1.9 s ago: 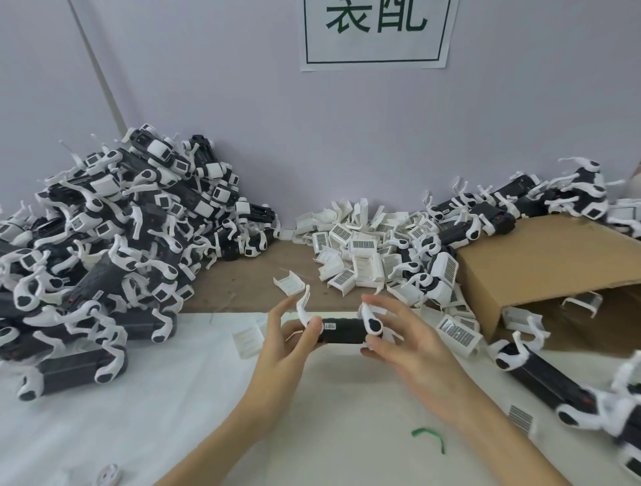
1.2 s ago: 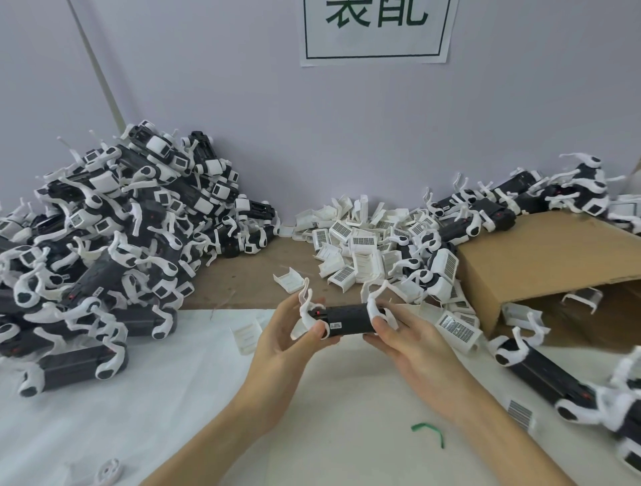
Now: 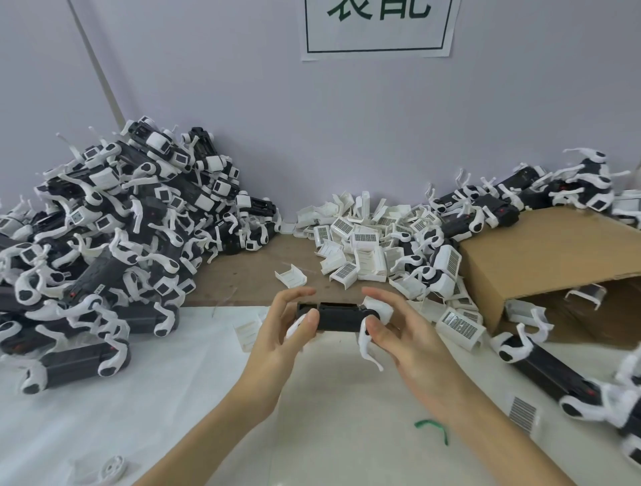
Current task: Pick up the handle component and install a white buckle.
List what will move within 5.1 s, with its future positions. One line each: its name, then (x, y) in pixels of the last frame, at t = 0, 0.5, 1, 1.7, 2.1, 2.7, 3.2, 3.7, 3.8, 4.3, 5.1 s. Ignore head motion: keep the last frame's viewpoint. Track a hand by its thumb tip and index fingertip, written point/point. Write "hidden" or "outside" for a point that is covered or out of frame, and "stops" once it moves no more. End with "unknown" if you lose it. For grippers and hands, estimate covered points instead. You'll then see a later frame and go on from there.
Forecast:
black and white robot dog body (handle component): (340, 317) (332, 311) (361, 302) (342, 331) (347, 319) (342, 325) (344, 318) (341, 323) (334, 320) (325, 328) (327, 331)
white buckle cover with grid: hidden (375, 300) (375, 300) (375, 300) (375, 300) (375, 300) (375, 300) (375, 300) (375, 300) (375, 300) (347, 307)
left hand: (317, 315)/(316, 292) (341, 333)/(311, 283) (350, 345)/(336, 297) (331, 304)/(325, 315) (314, 294)/(337, 284) (325, 346)/(316, 291) (334, 323)/(333, 299) (324, 301)/(319, 303) (318, 304)/(312, 302) (330, 341)/(311, 308) (289, 303)/(311, 312)
right hand: (366, 318)/(362, 293) (368, 315)/(377, 303) (361, 315)/(353, 309) (357, 324)/(344, 305) (347, 342)/(342, 309) (349, 350)/(362, 286) (361, 328)/(350, 305) (355, 332)/(360, 311) (350, 336)/(353, 310) (394, 307)/(365, 278) (344, 318)/(351, 297)

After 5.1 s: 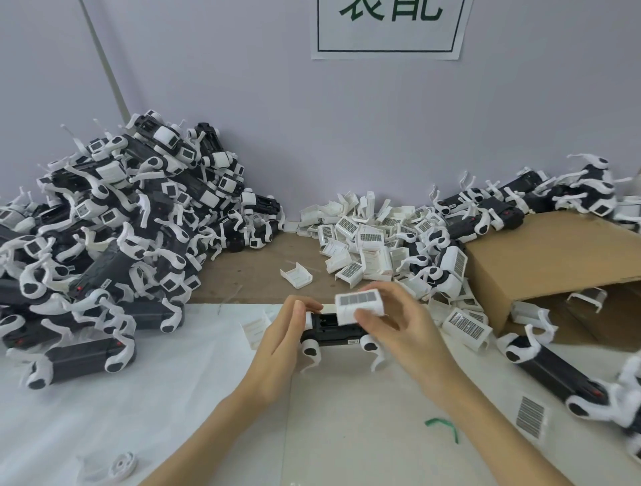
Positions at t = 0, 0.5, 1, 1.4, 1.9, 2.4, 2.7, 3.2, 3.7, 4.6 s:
black and white robot dog body (handle component): (339, 329) (338, 332) (339, 334) (345, 346) (351, 337) (346, 340) (350, 340) (354, 340) (345, 333) (364, 325)
white buckle cover with grid: (359, 306) (338, 322) (340, 326) (347, 337) (348, 337) (350, 347) (353, 347) (357, 340) (342, 321) (364, 310)
left hand: (301, 300)/(321, 310) (323, 313)/(328, 310) (326, 314)/(330, 314) (331, 327)/(334, 324) (335, 324)/(335, 301) (336, 339)/(330, 312) (339, 338)/(332, 314) (347, 334)/(343, 302) (344, 333)/(336, 316) (341, 311)/(356, 294)
right hand: (355, 316)/(362, 295) (333, 333)/(341, 312) (335, 338)/(345, 322) (361, 327)/(352, 336) (364, 338)/(357, 322) (353, 349)/(350, 326) (359, 345)/(356, 331) (366, 325)/(357, 320) (353, 349)/(345, 314) (372, 342)/(361, 306)

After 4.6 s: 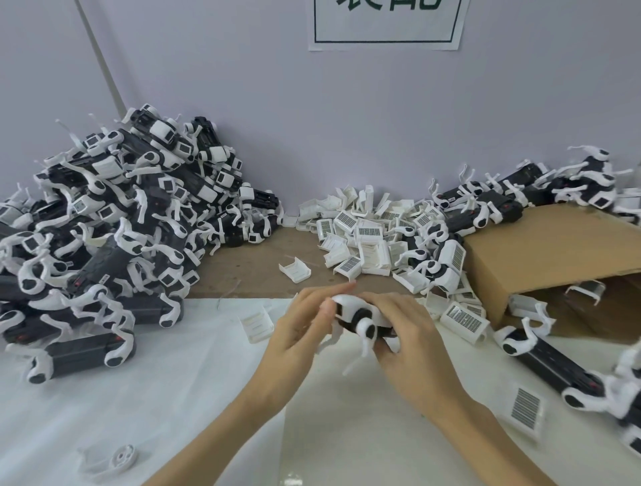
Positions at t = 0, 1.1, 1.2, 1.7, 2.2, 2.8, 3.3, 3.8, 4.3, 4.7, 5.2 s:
black and white robot dog body (handle component): (361, 319) (340, 331) (344, 333) (335, 320) (345, 305) (481, 167) (521, 175) stops
white buckle cover with grid: (361, 304) (352, 336) (354, 337) (343, 315) (356, 300) hidden hidden hidden hidden hidden hidden
black and white robot dog body (handle component): hidden hidden hidden hidden hidden hidden (178, 264) (186, 249) (319, 275) (351, 322) (363, 313)
left hand: (337, 305)/(353, 288) (343, 324)/(336, 299) (356, 354)/(340, 299) (334, 313)/(313, 310) (320, 299)/(323, 303) (271, 285)/(301, 308) (299, 296)/(299, 307) (190, 262)/(202, 240) (291, 299)/(329, 276) (325, 335)/(363, 319) (330, 303)/(330, 299)
right hand: (369, 335)/(358, 300) (366, 321)/(350, 321) (371, 315)/(350, 321) (355, 327)/(349, 301) (368, 311)/(360, 293) (501, 178)/(447, 198) (400, 285)/(381, 286) (394, 291)/(377, 295) (389, 287)/(376, 290) (371, 309)/(358, 313) (386, 309)/(375, 301)

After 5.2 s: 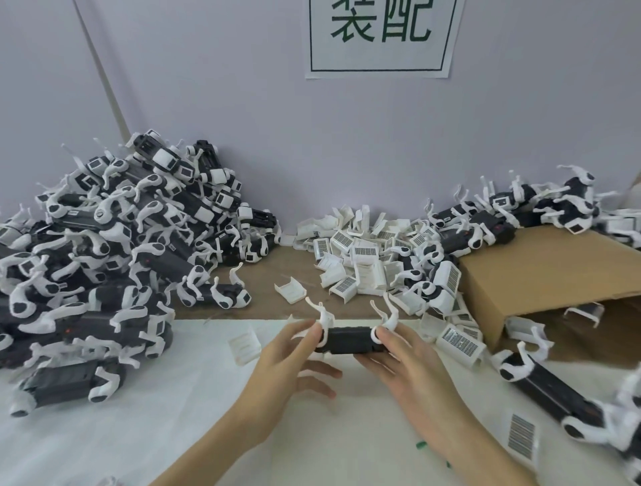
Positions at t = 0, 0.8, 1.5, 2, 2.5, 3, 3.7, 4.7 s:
black and white robot dog body (handle component): (353, 339) (333, 345) (349, 354) (338, 346) (344, 352) (347, 337) (330, 347) (328, 350)
white buckle cover with grid: (431, 327) (431, 327) (431, 327) (431, 327) (431, 327) (431, 327) (431, 327) (383, 332)
left hand: (322, 327)/(323, 322) (313, 327)/(307, 339) (373, 374)/(348, 321) (340, 351)/(326, 320) (325, 366)/(327, 318) (321, 325)/(331, 320) (315, 344)/(311, 315) (326, 352)/(319, 331)
right hand: (378, 333)/(369, 324) (376, 328)/(366, 302) (358, 368)/(346, 324) (353, 362)/(358, 321) (359, 374)/(363, 321) (369, 343)/(362, 322) (351, 358)/(355, 317) (378, 314)/(393, 315)

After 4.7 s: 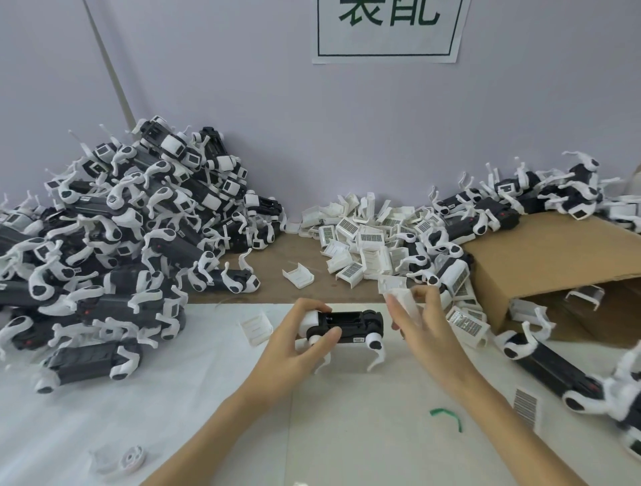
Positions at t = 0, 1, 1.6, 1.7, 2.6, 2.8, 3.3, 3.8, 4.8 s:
black and white robot dog body (handle component): (344, 327) (345, 335) (345, 334) (343, 334) (351, 336) (357, 337) (359, 341) (352, 342) (350, 322)
white buckle cover with grid: (404, 305) (345, 322) (349, 325) (350, 326) (356, 329) (362, 330) (364, 345) (358, 346) (358, 312)
left hand: (338, 332)/(331, 312) (343, 350)/(332, 309) (346, 350)/(335, 310) (347, 346)/(336, 307) (348, 348)/(340, 316) (350, 357)/(347, 313) (361, 368)/(348, 302) (349, 340)/(339, 311) (357, 333)/(336, 295)
right hand: (389, 296)/(402, 297) (343, 349)/(339, 308) (352, 338)/(344, 325) (353, 341)/(344, 323) (362, 331)/(357, 317) (368, 324)/(360, 317) (366, 335)/(357, 326) (360, 337)/(355, 329) (363, 337)/(359, 309)

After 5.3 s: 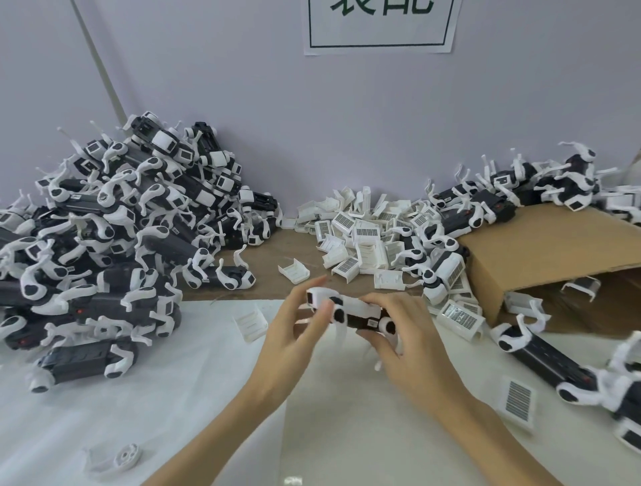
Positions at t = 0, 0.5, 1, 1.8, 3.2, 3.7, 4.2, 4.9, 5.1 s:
black and white robot dog body (handle component): (351, 313) (335, 315) (541, 122) (537, 164) stops
white buckle cover with grid: (358, 305) (335, 314) (540, 107) (529, 158) stops
black and white robot dog body (handle component): (220, 277) (220, 277) (220, 277) (227, 274) (355, 321) (353, 311) (349, 314) (354, 325) (363, 339)
left hand: (329, 300)/(335, 286) (317, 329)/(314, 293) (311, 316)/(324, 316) (255, 280)/(246, 267) (326, 309)/(331, 315) (319, 330)/(330, 287) (332, 303)/(325, 296) (342, 310)/(352, 308) (367, 330)/(366, 323)
right hand: (362, 331)/(363, 301) (362, 344)/(355, 297) (495, 165)/(479, 174) (376, 318)/(359, 325) (375, 303)/(358, 303) (406, 329)/(376, 290) (375, 311)/(371, 287) (358, 338)/(347, 312) (361, 343)/(348, 316)

